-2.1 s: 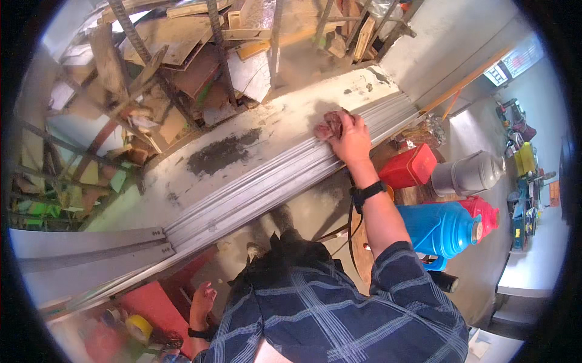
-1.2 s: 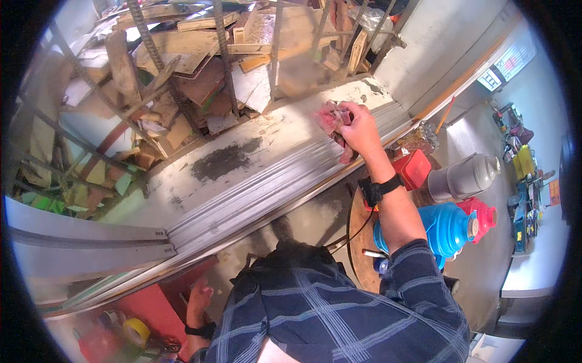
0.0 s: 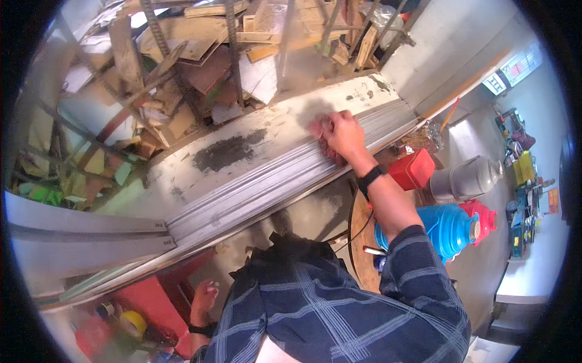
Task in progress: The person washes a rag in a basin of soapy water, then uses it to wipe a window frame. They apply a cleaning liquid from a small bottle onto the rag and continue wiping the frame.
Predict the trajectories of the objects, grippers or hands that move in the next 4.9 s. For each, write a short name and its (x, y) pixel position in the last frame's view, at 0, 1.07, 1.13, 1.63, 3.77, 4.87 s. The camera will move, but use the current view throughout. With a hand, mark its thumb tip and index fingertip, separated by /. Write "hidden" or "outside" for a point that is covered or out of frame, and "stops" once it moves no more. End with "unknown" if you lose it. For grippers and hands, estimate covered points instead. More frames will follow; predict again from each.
reddish-pink rag: (324, 133) (357, 131) (360, 130) (368, 127) hidden (380, 175)
left hand: (214, 291)/(211, 282) (209, 295)/(207, 288) (209, 290)/(204, 282) (204, 289)/(206, 287) (234, 302)/(232, 298) (235, 210)/(233, 203)
right hand: (327, 131)/(331, 116) (374, 131)/(381, 116) (379, 132)/(387, 116) (380, 136)/(389, 119) unknown

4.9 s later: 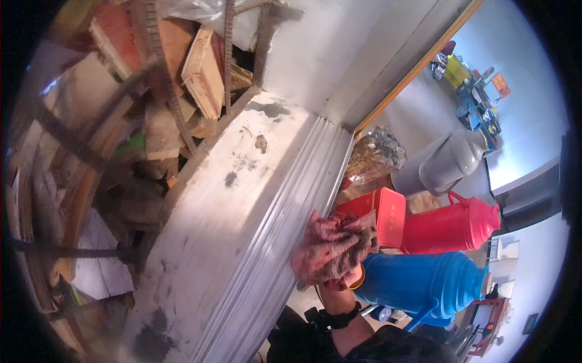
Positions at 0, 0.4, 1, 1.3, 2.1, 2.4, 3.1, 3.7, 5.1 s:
reddish-pink rag: (333, 247) (331, 216) (311, 165) (291, 188) outside outside outside outside outside
left hand: (205, 338)/(199, 329) (183, 336)/(175, 324) (159, 345)/(148, 331) (180, 352)/(169, 337) outside outside outside outside outside
right hand: (352, 253)/(349, 226) (338, 215)/(358, 193) (313, 170)/(328, 135) (296, 203)/(306, 170) outside/(225, 343) outside outside outside outside

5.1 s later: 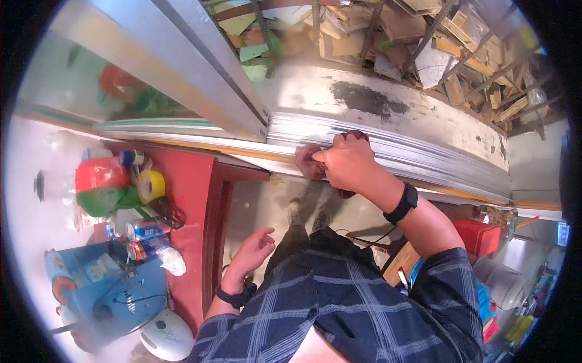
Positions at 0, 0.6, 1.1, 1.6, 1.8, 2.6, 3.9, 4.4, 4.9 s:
reddish-pink rag: (323, 161) (329, 154) (361, 144) (236, 237) (227, 244) (186, 276) (181, 306) (171, 281) (203, 335)
left hand: (274, 245)/(273, 230) (271, 250)/(269, 235) (264, 255)/(259, 241) (235, 256)/(226, 218) (235, 249)/(229, 221) (195, 292)/(177, 262) (210, 294)/(200, 282) (183, 288)/(160, 280) (210, 352)/(185, 326)
right hand: (332, 168)/(324, 162) (323, 168)/(313, 155) (356, 145)/(351, 127) (246, 234)/(234, 213) (236, 241)/(224, 230) (195, 284)/(186, 260) (266, 306)/(258, 289) (285, 311)/(279, 296) (251, 335)/(250, 308)

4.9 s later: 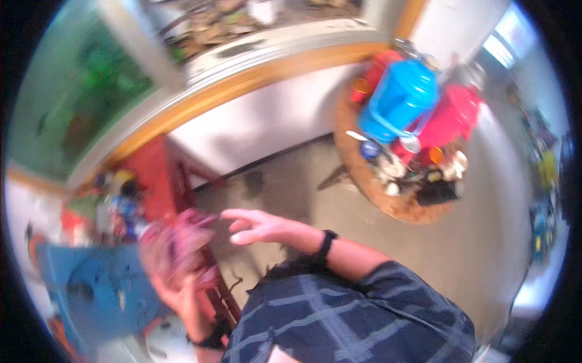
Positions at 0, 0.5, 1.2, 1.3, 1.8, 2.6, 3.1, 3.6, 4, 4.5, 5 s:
reddish-pink rag: (177, 247) (244, 228) (258, 164) (261, 156) (287, 127) (270, 82) (282, 73) (284, 71) (287, 93) (283, 90) (261, 88)
left hand: (193, 273)/(158, 246) (227, 239)/(220, 224) (208, 182)/(208, 179) (210, 172)/(211, 167) (269, 112)/(270, 97) (238, 68)/(240, 70) (211, 63)/(213, 61) (211, 67)/(212, 67) (218, 53)/(218, 53) outside outside
right hand: (237, 237)/(227, 215) (264, 210)/(253, 201) (305, 111)/(285, 105) (313, 111)/(290, 106) (287, 142)/(283, 136) (261, 92)/(258, 77) (277, 78)/(267, 72) (281, 76)/(274, 73) (293, 88)/(290, 91) (289, 81)/(287, 84) (276, 79)/(273, 81)

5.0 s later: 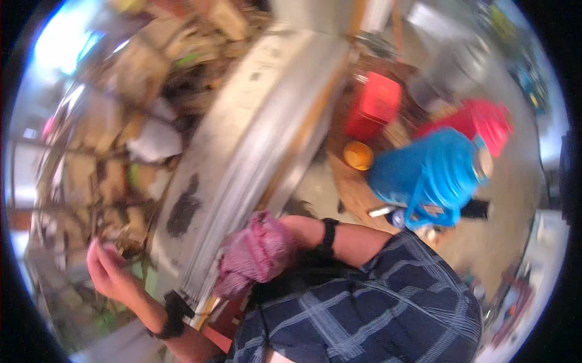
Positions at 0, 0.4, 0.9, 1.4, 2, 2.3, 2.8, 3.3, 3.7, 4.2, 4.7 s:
reddish-pink rag: (256, 253) (320, 276) (392, 313) (416, 300) (413, 271) (409, 281) (420, 286) (436, 291) (435, 286) (424, 270) (430, 287)
small jar with blue printed lid: (397, 218) (397, 218) (397, 218) (389, 219) (403, 261) (410, 291) (415, 304) (419, 303) (419, 304) (416, 301) (407, 303)
left hand: (98, 246)/(96, 237) (281, 224)/(287, 213) (384, 237)/(389, 210) (386, 225)/(386, 205) (406, 281)/(411, 264) (411, 293)/(418, 280) (416, 302)/(425, 291) (411, 303)/(425, 292) (409, 306)/(420, 290) (412, 304)/(425, 288) (406, 296)/(417, 281)
right hand: (260, 230)/(254, 224) (315, 275)/(309, 258) (385, 323)/(390, 305) (406, 309)/(414, 286) (400, 270)/(407, 257) (397, 278)/(401, 272) (400, 296)/(412, 278) (416, 301)/(425, 289) (419, 289)/(428, 278) (413, 266)/(414, 256) (418, 287)/(423, 275)

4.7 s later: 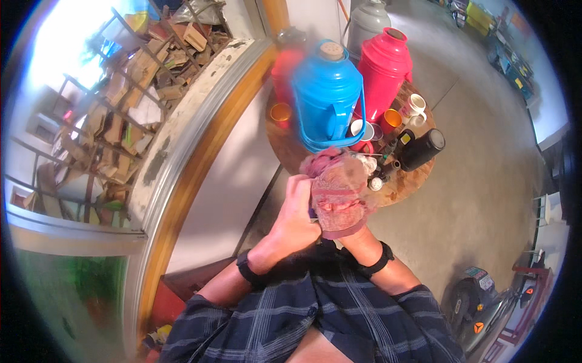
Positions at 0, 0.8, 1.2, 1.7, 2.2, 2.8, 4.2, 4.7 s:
reddish-pink rag: (340, 192) (336, 194) (329, 200) (331, 209) (335, 201) (295, 205) (286, 181) (259, 198)
small jar with blue printed lid: (313, 211) (298, 204) (300, 218) (311, 215) (318, 215) (262, 162) (202, 84) (206, 79)
left hand: (322, 214)/(316, 181) (309, 227)/(297, 184) (310, 236)/(303, 196) (318, 239)/(308, 189) (323, 236)/(323, 194) (266, 171)/(254, 144) (205, 92)/(199, 85) (216, 211)/(206, 200)
right hand: (318, 187)/(320, 172) (315, 197)/(317, 176) (302, 217)/(306, 181) (291, 225)/(289, 199) (298, 226)/(296, 187) (284, 216)/(276, 195) (277, 183)/(277, 181) (257, 210)/(241, 202)

